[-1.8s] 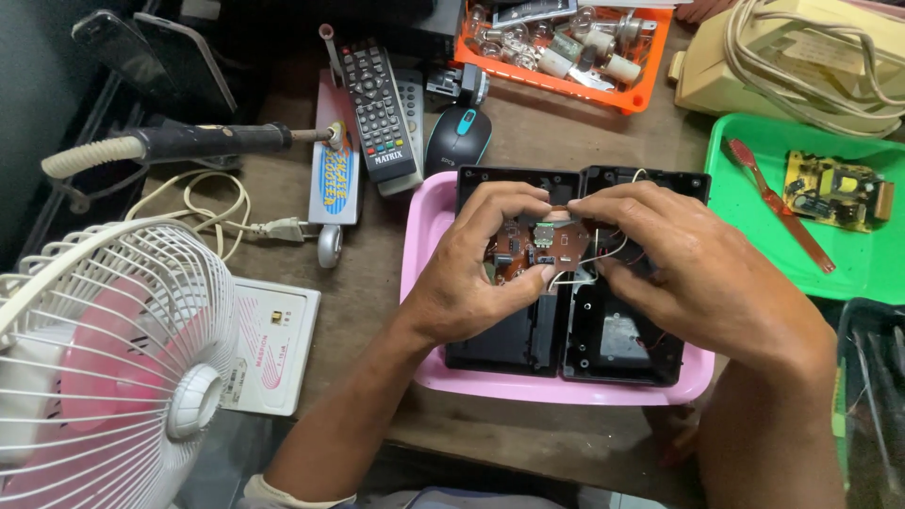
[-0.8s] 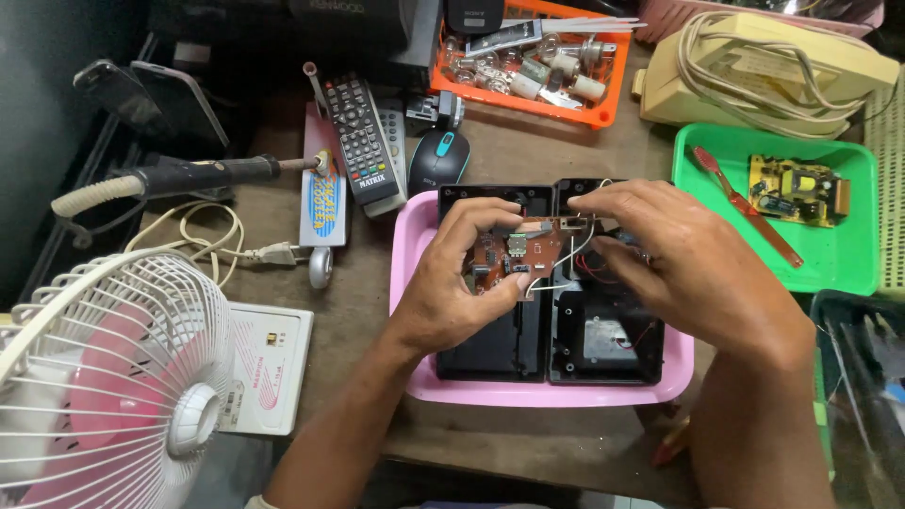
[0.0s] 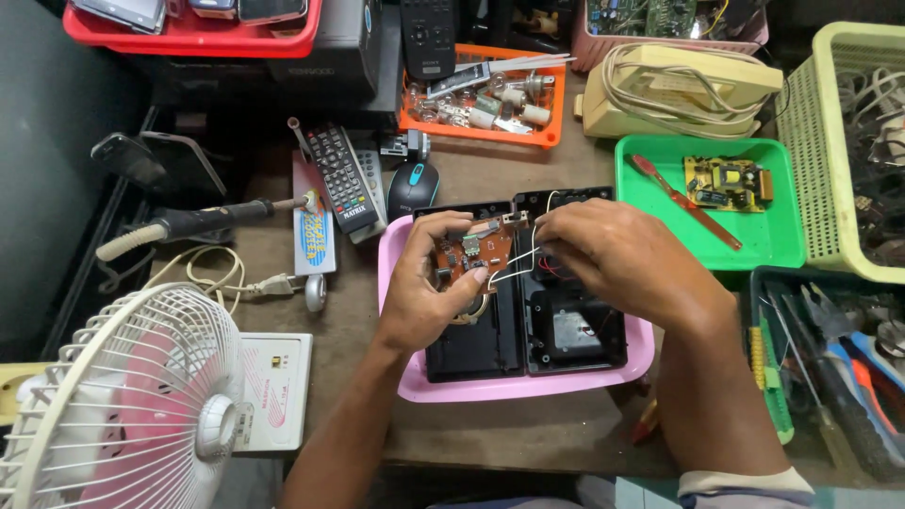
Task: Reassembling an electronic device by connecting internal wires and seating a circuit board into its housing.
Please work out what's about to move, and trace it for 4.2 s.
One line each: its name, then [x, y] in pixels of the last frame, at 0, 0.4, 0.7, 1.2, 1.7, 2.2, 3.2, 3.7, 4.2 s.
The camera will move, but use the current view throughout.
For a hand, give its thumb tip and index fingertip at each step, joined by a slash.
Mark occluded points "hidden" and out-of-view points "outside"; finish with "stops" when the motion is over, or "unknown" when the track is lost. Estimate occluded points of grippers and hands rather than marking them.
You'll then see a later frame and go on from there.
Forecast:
brown circuit board with wires: [474, 250] [471, 245] [473, 246] [465, 238] [458, 230] [459, 225] [481, 238] stops
left hand: [480, 272]/[469, 227] [480, 269]/[465, 224] [486, 272]/[468, 226] [476, 261]/[457, 219] [471, 251]/[448, 211] [471, 247]/[450, 206] [489, 257]/[479, 203] [491, 258]/[482, 207] [494, 261]/[485, 212]
right hand: [546, 253]/[542, 244] [522, 273]/[527, 264] [518, 255]/[521, 250] [627, 189]/[615, 176] [583, 231]/[583, 214] [602, 229]/[602, 221] [513, 220]/[501, 205] [519, 222]/[507, 213] [522, 224]/[510, 216]

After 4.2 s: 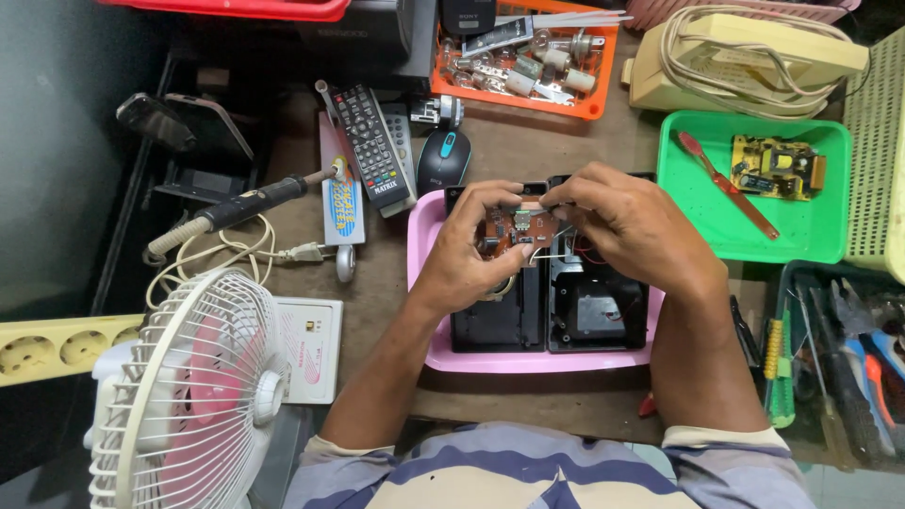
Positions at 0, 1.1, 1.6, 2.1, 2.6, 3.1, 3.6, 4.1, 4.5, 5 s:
left hand: [528, 250]/[523, 201] [530, 251]/[522, 203] [530, 253]/[532, 203] [532, 252]/[532, 202] [532, 253]/[533, 206] [532, 252]/[534, 205] [534, 256]/[536, 207] [532, 257]/[520, 189] [534, 256]/[518, 186] [530, 253]/[511, 179]

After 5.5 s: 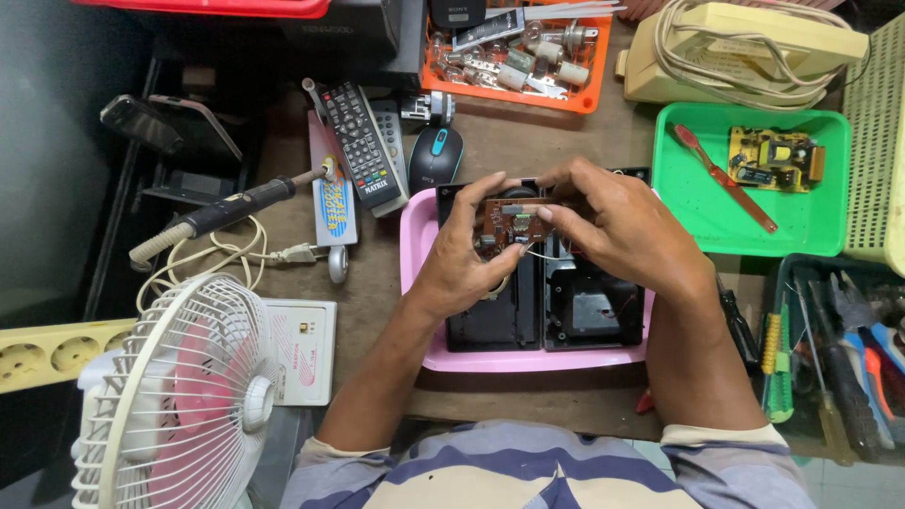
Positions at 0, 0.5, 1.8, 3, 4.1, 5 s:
left hand: [521, 249]/[503, 175] [522, 244]/[516, 186] [523, 247]/[525, 205] [519, 239]/[517, 195] stops

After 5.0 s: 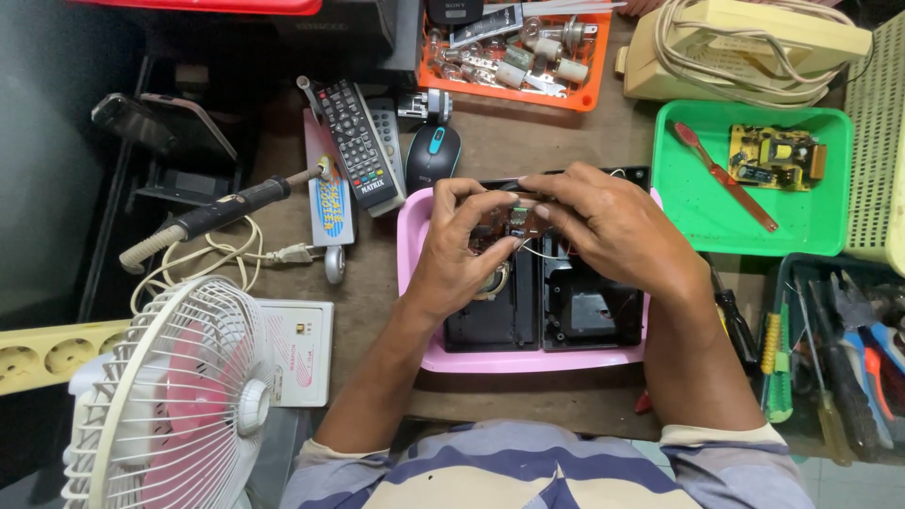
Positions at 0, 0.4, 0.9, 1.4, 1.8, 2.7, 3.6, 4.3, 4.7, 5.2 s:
left hand: [516, 241]/[515, 200] [518, 242]/[516, 200] [518, 243]/[516, 199] [532, 265]/[519, 194] [518, 267]/[520, 197] [514, 261]/[508, 190] stops
right hand: [539, 208]/[524, 182] [540, 212]/[537, 191] [541, 209]/[536, 187] [546, 204]/[537, 184] [545, 205]/[535, 189] [539, 248]/[531, 189] [541, 222]/[532, 199] [667, 212]/[658, 180] [718, 275]/[718, 277] [707, 313]/[734, 314]

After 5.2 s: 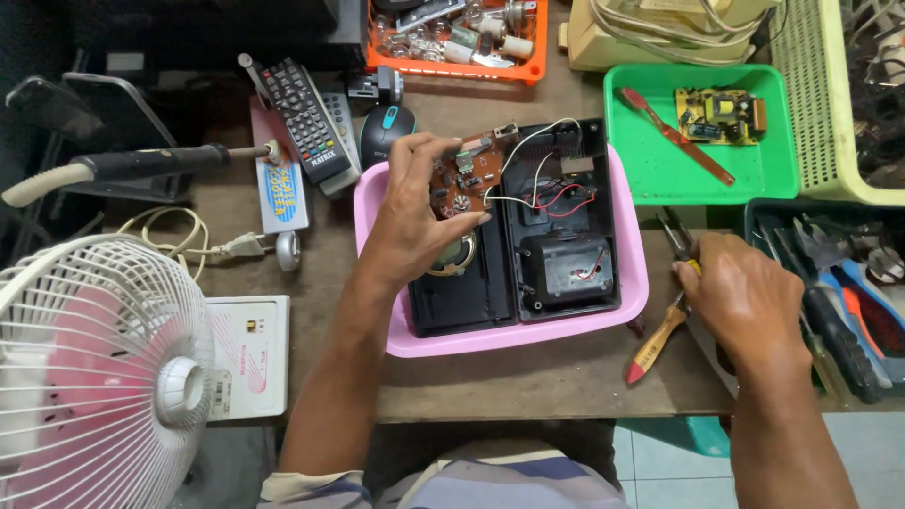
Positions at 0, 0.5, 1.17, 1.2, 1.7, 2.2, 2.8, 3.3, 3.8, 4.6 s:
yellow-handled screwdriver: [692, 266] [685, 272] [694, 245] [686, 239] [657, 206] [667, 221] [667, 221] [667, 221] hidden hidden
clear tester screwdriver with red cap: [635, 327] [635, 327] [635, 327] [635, 327] [635, 327] [635, 327] [693, 284] [687, 217] [560, 107] [530, 124]
right hand: [683, 268]/[711, 267] [678, 256]/[693, 244] [684, 265]/[669, 217] [669, 264]/[660, 216] [650, 230]/[669, 242] [656, 298]/[659, 295] [696, 299]/[720, 297] [721, 212]/[722, 195] [629, 51]/[579, 72] [580, 85]/[533, 111]

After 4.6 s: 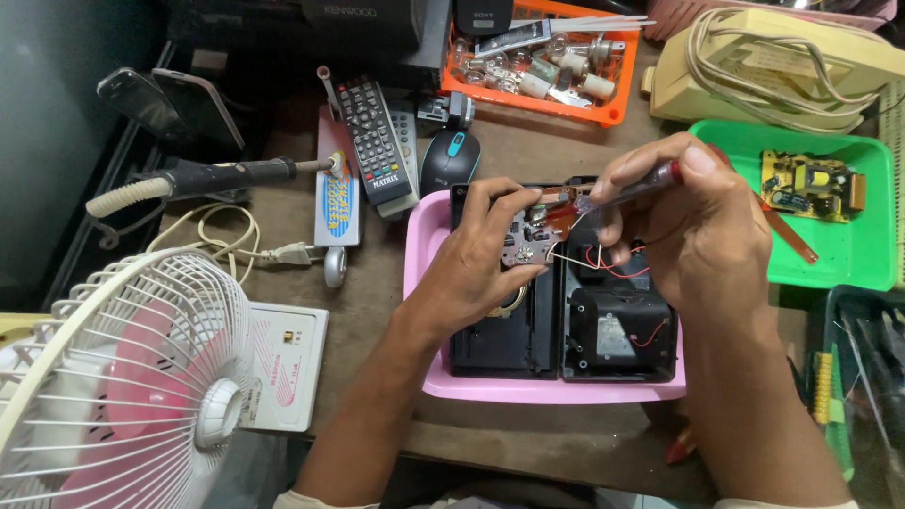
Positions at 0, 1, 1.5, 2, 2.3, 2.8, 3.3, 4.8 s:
clear tester screwdriver with red cap: [622, 194] [611, 198] [610, 199] [645, 189] [645, 189] [647, 189] [666, 178] [651, 181]
right hand: [686, 161]/[625, 178] [677, 165]/[619, 186] [676, 166]/[620, 187] [733, 156]/[665, 177] [730, 155]/[665, 175] [733, 154]/[671, 175] [760, 144]/[689, 162] [737, 143]/[673, 166]

